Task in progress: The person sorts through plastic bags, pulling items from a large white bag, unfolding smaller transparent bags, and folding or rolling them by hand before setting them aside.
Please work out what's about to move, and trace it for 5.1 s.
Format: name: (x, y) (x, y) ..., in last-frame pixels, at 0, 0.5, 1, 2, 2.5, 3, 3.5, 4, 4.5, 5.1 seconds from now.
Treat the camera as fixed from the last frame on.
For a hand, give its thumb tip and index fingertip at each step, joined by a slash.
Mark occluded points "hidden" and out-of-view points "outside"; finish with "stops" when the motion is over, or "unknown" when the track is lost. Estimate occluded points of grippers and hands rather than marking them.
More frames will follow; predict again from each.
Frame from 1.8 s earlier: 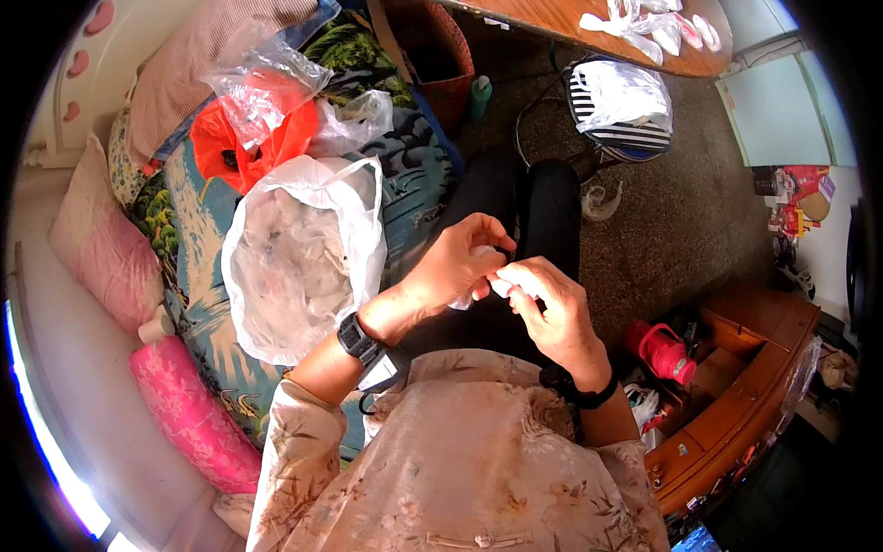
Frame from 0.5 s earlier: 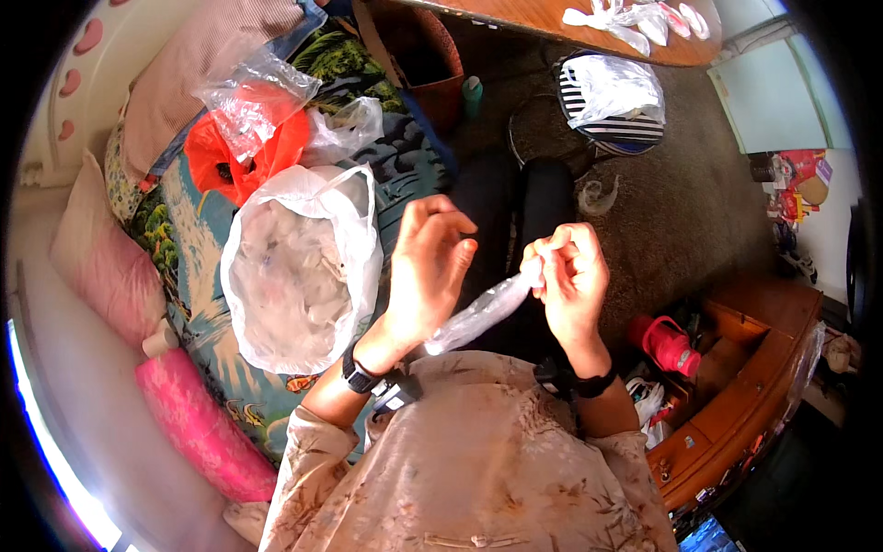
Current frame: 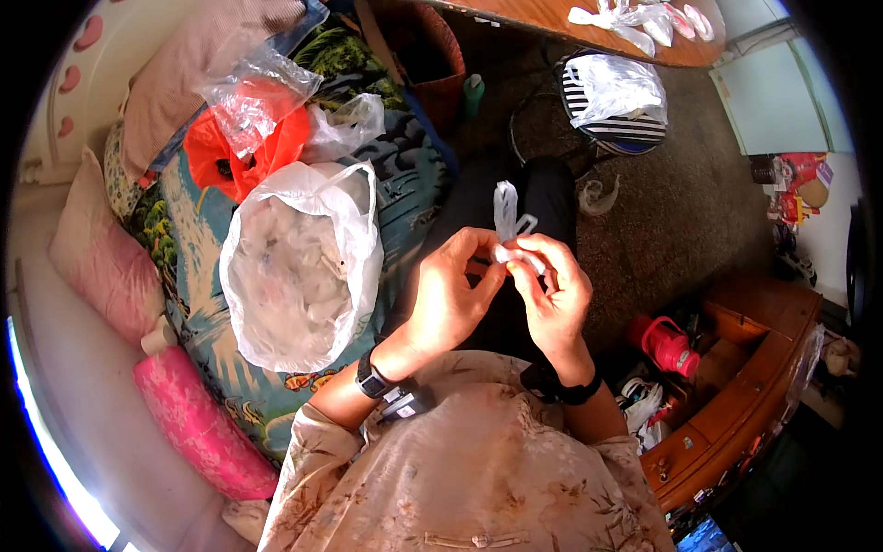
small whitish rolled plastic bag: (506, 241) (502, 244) (503, 245) (516, 228) outside hidden hidden hidden hidden hidden
clear plastic bag with handles: hidden hidden hidden hidden hidden hidden hidden (304, 266) (436, 206) (463, 244)
left hand: (500, 263)/(499, 243) (498, 261)/(495, 248) (490, 263)/(488, 254) (481, 241)/(480, 233) (398, 210)/(396, 186) (296, 260)/(298, 258) (305, 252)/(300, 236) (243, 257)/(253, 257) (397, 234)/(421, 218) (426, 231)/(439, 227)
right hand: (513, 256)/(522, 241) (513, 255)/(532, 238) (510, 262)/(526, 245) (527, 241)/(537, 228) outside outside (341, 232)/(332, 216) (354, 191)/(355, 206) (545, 210)/(543, 192) (528, 282)/(544, 208)

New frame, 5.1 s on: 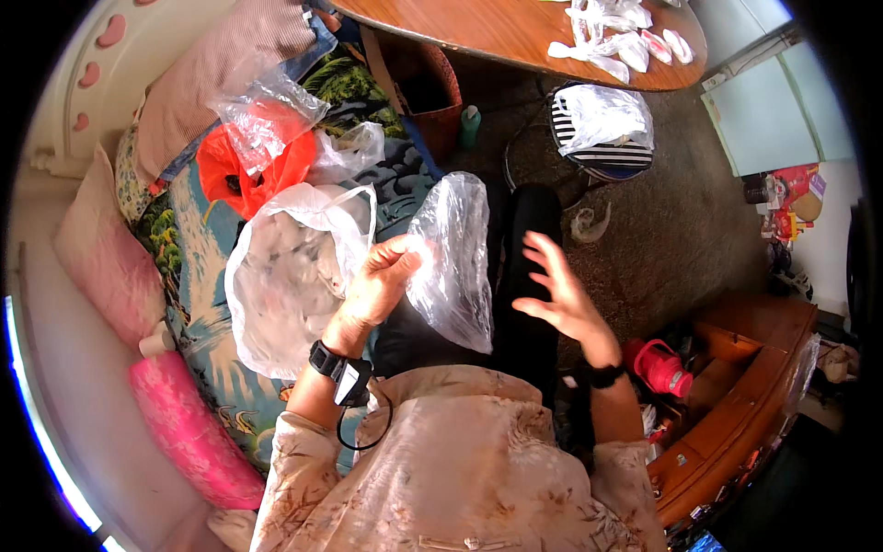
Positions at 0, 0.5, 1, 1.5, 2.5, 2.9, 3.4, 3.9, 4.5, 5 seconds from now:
clear plastic bag with handles: (451, 262) (478, 254) (533, 268) (548, 272) (504, 228) (498, 232) (497, 244) (479, 249) (472, 251) (464, 239)
left hand: (417, 249)/(429, 246) (383, 239)/(389, 247) (486, 252)/(513, 220) (510, 268)/(516, 259) (453, 254)/(446, 214) (435, 236)/(436, 231) (427, 254)/(427, 248) (422, 246)/(419, 248) (436, 245)/(432, 242) (408, 218)/(414, 211)
right hand: (513, 299)/(529, 230) (586, 250)/(572, 242) (613, 241)/(601, 233) (618, 230)/(606, 223) (551, 262)/(550, 262) (548, 277)/(547, 274) (575, 304)/(570, 293) (521, 269)/(517, 271) (499, 263)/(508, 209) (510, 239)/(506, 242)

